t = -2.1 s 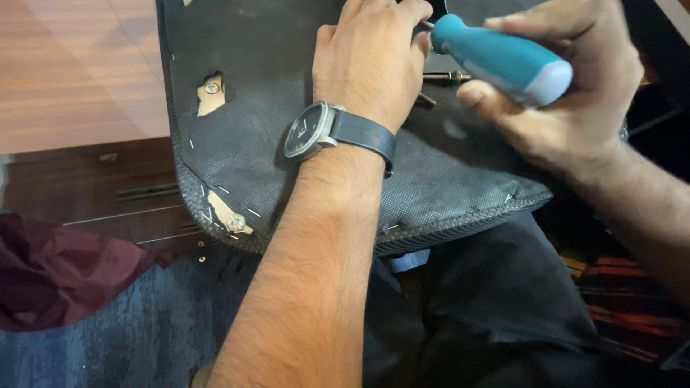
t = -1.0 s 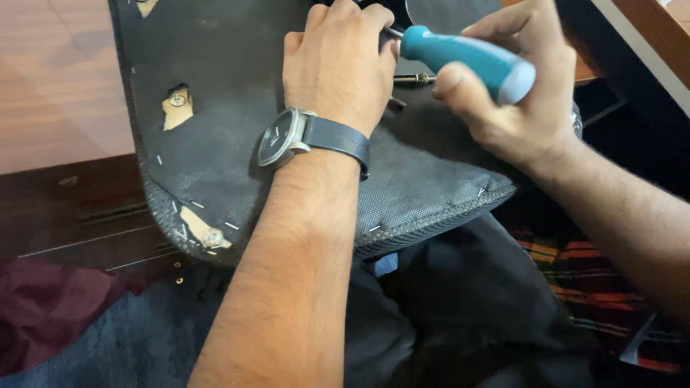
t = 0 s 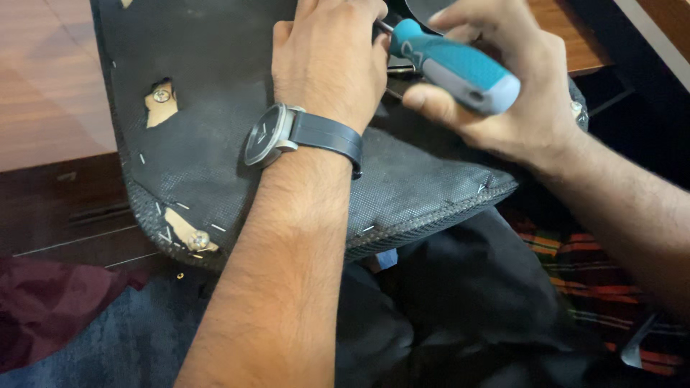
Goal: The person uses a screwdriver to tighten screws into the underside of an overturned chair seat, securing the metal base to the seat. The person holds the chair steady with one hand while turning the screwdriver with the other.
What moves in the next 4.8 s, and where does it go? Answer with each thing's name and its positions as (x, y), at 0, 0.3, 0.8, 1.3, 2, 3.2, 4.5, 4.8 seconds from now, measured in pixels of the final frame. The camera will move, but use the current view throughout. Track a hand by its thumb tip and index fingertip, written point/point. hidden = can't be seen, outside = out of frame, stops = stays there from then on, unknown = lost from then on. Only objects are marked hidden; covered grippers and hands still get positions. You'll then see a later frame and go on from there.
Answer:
teal and grey screwdriver: (451, 65) (442, 64) (447, 73) (455, 48) (447, 61) (445, 69) (464, 57) (437, 64)
right hand: (423, 104)/(458, 34) (425, 105)/(450, 42) (426, 114)/(441, 38) (431, 82)/(451, 19) (423, 108)/(422, 31) (416, 111)/(410, 42) (420, 89)/(444, 19) (420, 113)/(430, 30)

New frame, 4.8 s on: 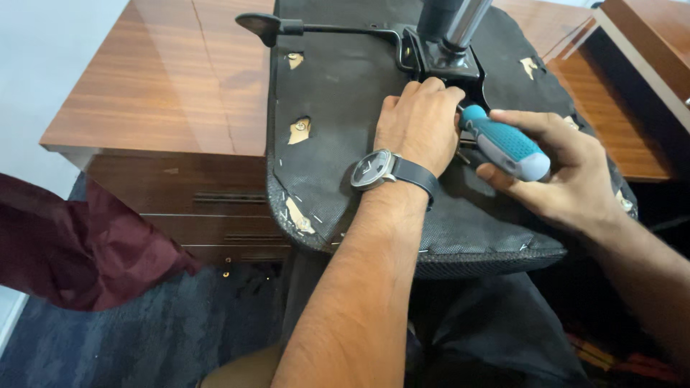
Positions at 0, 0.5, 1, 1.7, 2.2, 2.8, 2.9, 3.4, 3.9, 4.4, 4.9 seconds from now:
teal and grey screwdriver: (501, 141) (516, 133) (530, 114) (535, 109) (509, 130) (504, 129) (507, 137) (525, 127) (517, 130) (513, 133) (510, 136)
left hand: (454, 115)/(458, 97) (462, 114)/(451, 108) (470, 104)/(455, 99) (473, 105)/(457, 95) (460, 115)/(453, 104) (452, 114)/(459, 96) (451, 109)/(459, 97) (459, 113)/(454, 102) (460, 107)/(457, 103) (457, 108)/(457, 105) (454, 113)/(455, 107)
right hand: (483, 176)/(498, 116) (500, 142)/(528, 128) (519, 139)/(545, 91) (543, 125)/(581, 96) (496, 156)/(545, 104) (472, 143)/(468, 104) (472, 139)/(465, 102) (469, 132)/(504, 102) (474, 135)/(478, 106) (470, 138)/(477, 105) (468, 141)/(478, 110)

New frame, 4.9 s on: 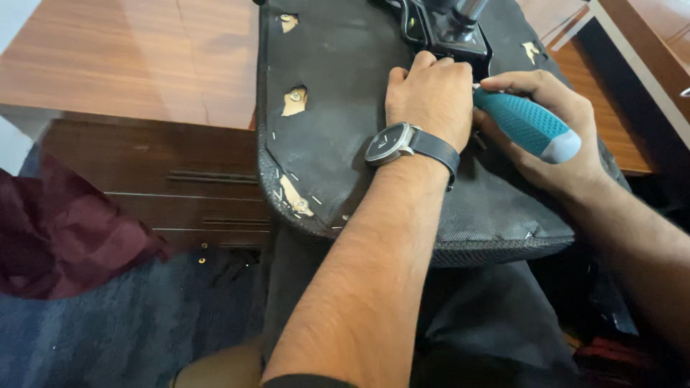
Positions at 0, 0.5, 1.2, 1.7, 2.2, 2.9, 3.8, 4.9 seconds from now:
teal and grey screwdriver: (522, 121) (518, 123) (534, 116) (536, 112) (523, 116) (529, 120) (568, 101) (557, 103)
left hand: (460, 96)/(461, 90) (463, 103)/(460, 88) (464, 90)/(463, 84) (468, 93)/(462, 87) (458, 96)/(459, 87) (465, 102)/(461, 86) (486, 88)/(459, 84) (484, 88)/(459, 83)
right hand: (477, 125)/(490, 91) (478, 125)/(489, 92) (484, 119)/(506, 80) (486, 118)/(500, 82) (486, 133)/(494, 89) (478, 123)/(496, 88) (509, 105)/(539, 63) (507, 100)/(548, 71)

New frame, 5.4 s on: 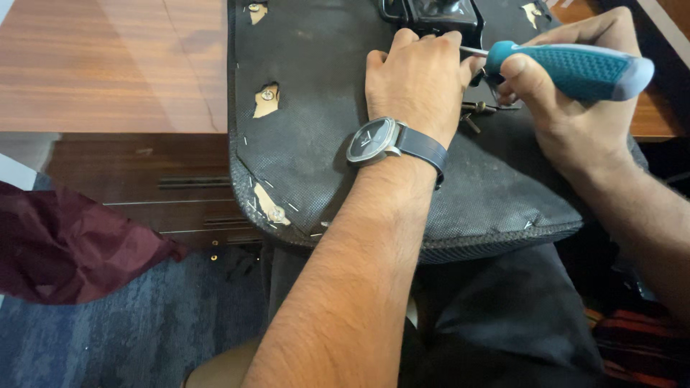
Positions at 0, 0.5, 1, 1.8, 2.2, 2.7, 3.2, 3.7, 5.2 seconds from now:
teal and grey screwdriver: (563, 70) (558, 68) (557, 68) (552, 69) (533, 80) (521, 88) (515, 96) (535, 91) (511, 100)
left hand: (480, 62)/(449, 59) (478, 59)/(452, 59) (475, 56)/(451, 59) (469, 62)/(455, 59) (453, 68)/(456, 47) (456, 67)/(456, 61) (456, 65)/(454, 39) (470, 75)/(440, 50) (440, 64)/(427, 68)
right hand: (513, 78)/(554, 39) (506, 76)/(556, 30) (511, 78)/(564, 42) (496, 83)/(552, 35) (477, 99)/(525, 46) (470, 104)/(511, 55) (467, 118)/(499, 52) (492, 122)/(521, 66) (491, 127)/(513, 68)

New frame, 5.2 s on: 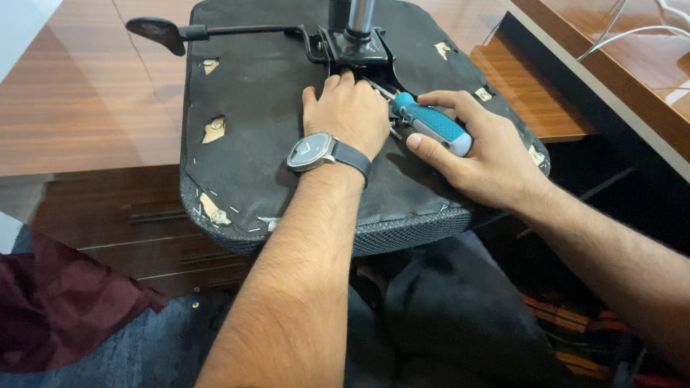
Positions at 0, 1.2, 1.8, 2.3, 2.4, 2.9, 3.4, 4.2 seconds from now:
teal and grey screwdriver: (427, 121) (445, 120) (443, 127) (470, 125) (476, 129) (484, 117) (478, 120) (456, 133)
left hand: (374, 98)/(366, 102) (366, 93)/(369, 82) (359, 78)/(360, 77) (359, 76)/(360, 60) (359, 75)/(359, 59) (362, 65)/(359, 67) (362, 68)/(360, 65) (373, 93)/(368, 91)
right hand: (413, 144)/(425, 96) (440, 134)/(457, 102) (436, 146)/(450, 108) (470, 130)/(478, 106) (478, 128)/(485, 108) (488, 115)/(496, 105) (476, 119)/(491, 106) (441, 143)/(469, 113)

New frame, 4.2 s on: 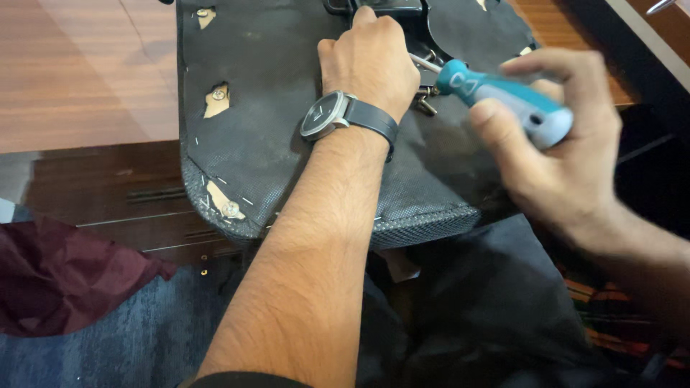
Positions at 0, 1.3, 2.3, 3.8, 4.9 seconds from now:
teal and grey screwdriver: (497, 99) (530, 53) (526, 59) (480, 98) (481, 95)
left hand: (393, 52)/(388, 51) (384, 37)/(381, 24) (387, 46)/(379, 43) (387, 49)/(385, 45) (390, 47)/(387, 42)
right hand: (479, 111)/(515, 74) (581, 37)/(587, 27) (551, 61)/(568, 52) (506, 88)/(499, 94) (481, 107)/(497, 73)

